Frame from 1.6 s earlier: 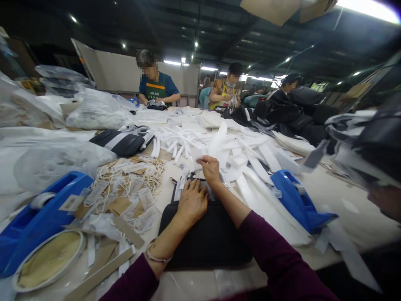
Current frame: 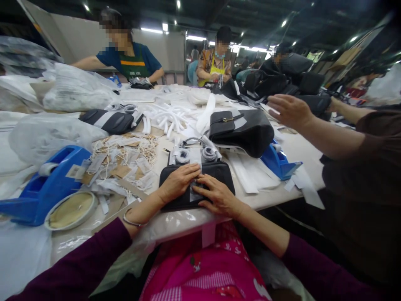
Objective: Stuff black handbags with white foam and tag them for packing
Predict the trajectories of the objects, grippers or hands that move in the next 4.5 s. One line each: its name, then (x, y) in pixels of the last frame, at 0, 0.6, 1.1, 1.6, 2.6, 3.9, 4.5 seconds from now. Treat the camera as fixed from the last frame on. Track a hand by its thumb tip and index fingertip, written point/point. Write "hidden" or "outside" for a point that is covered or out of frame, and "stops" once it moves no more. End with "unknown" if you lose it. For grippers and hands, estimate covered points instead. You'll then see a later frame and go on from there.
black handbag: (197, 182) (197, 183) (197, 183) (194, 185) (189, 180) (191, 181) (197, 187)
translucent white wrapping strip: (195, 180) (198, 190) (195, 191) (194, 185) (197, 178) (200, 177) (196, 185)
left hand: (194, 181)/(203, 174) (196, 194)/(204, 177) (197, 195)/(203, 176) (186, 188)/(194, 185) (191, 187)/(200, 179) (194, 188)/(203, 179) (191, 188)/(197, 179)
right hand: (201, 207)/(193, 193) (209, 246)/(199, 245) (197, 265)/(187, 266) (195, 168)/(193, 172) (274, 144)/(268, 140) (296, 173)/(293, 175) (192, 165)/(196, 168)

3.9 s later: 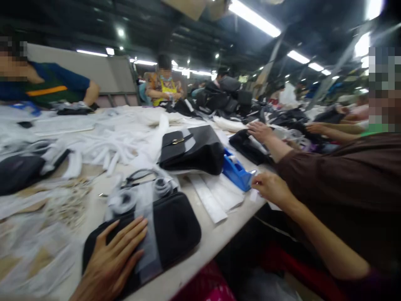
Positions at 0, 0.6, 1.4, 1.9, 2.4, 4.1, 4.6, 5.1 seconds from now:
black handbag: (144, 232) (155, 236) (154, 238) (155, 235) (146, 245) (137, 245) stops
translucent white wrapping strip: (147, 232) (142, 248) (143, 242) (139, 238) (134, 247) (129, 240) stops
brown hang tag with string: hidden hidden hidden hidden hidden (48, 183) (45, 186) (35, 162)
left hand: (140, 252)/(151, 233) (135, 255)/(144, 235) (138, 252)/(148, 233) (120, 246)/(127, 229) (103, 242)/(97, 233) (42, 200)/(50, 198) (37, 202)/(46, 200) (23, 161)/(30, 157)
right hand: (252, 185)/(250, 188) (137, 214)/(143, 216) (139, 207)/(134, 198) (164, 182)/(168, 173) (164, 194)/(164, 189) (32, 161)/(43, 161) unknown

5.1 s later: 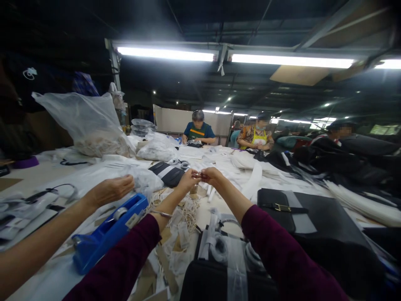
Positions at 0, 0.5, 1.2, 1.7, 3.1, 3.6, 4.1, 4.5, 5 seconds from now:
brown hang tag with string: (199, 178) (233, 180) (307, 234) (284, 223) (248, 221) (247, 224) (245, 224) (244, 230) (261, 231)
left hand: (199, 177)/(199, 175) (238, 175)/(233, 176) (250, 212)/(252, 214) (241, 234)/(245, 236) (245, 231)/(249, 229) (247, 227)/(240, 219) (238, 226)/(234, 217) (236, 231)/(235, 231) (251, 222)/(252, 224)
right hand: (197, 166)/(197, 167) (229, 191)/(224, 180) (282, 202)/(276, 204) (262, 193)/(259, 197) (240, 212)/(243, 215) (251, 224)/(250, 219) (249, 224)/(246, 222) (255, 232)/(246, 226) (265, 235)/(256, 233)

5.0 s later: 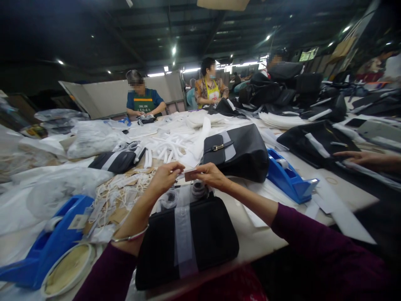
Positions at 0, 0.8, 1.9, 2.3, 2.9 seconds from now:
black handbag: (187, 234) (187, 234) (185, 235) (184, 242) (186, 243)
brown hang tag with string: (191, 175) (187, 155) hidden hidden hidden
left hand: (183, 172)/(187, 173) (175, 175)/(177, 169) (158, 223)/(160, 217) (154, 229)/(155, 214) (153, 232)/(153, 216)
right hand: (190, 177)/(187, 178) (187, 151)/(185, 148) (207, 214)/(207, 215) (209, 223)/(201, 208) (212, 222)/(205, 208)

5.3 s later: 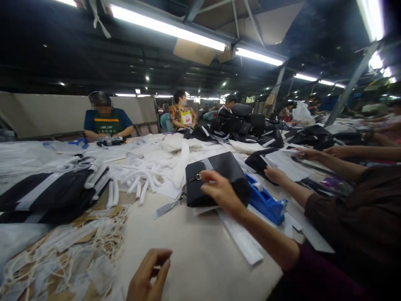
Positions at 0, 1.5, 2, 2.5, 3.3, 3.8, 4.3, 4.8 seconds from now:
black handbag: (217, 177) (185, 300) (185, 288) (185, 279) (183, 254) (183, 256) (184, 258) (178, 252)
right hand: (201, 185)/(200, 173) outside (208, 209)/(202, 205) (171, 205)/(171, 206) (168, 211)/(164, 209) (163, 206)/(167, 210) (163, 206)/(170, 208) (164, 209)/(163, 207)

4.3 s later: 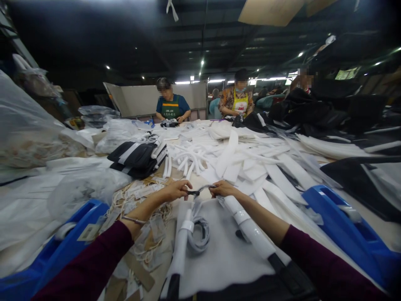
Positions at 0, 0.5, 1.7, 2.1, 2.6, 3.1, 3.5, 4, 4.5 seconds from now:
black handbag: (226, 255) (220, 249) (232, 258) stops
brown hang tag with string: hidden hidden hidden (170, 157) (235, 183) (247, 175) (245, 181) (251, 188) (256, 178)
right hand: (206, 191)/(212, 195) (207, 195)/(206, 192) (216, 180)/(215, 179) (211, 165)/(208, 150) (230, 159)/(226, 163) (245, 156)/(243, 161) (250, 156)/(246, 169) (248, 160)/(246, 167) (246, 162)/(241, 163)

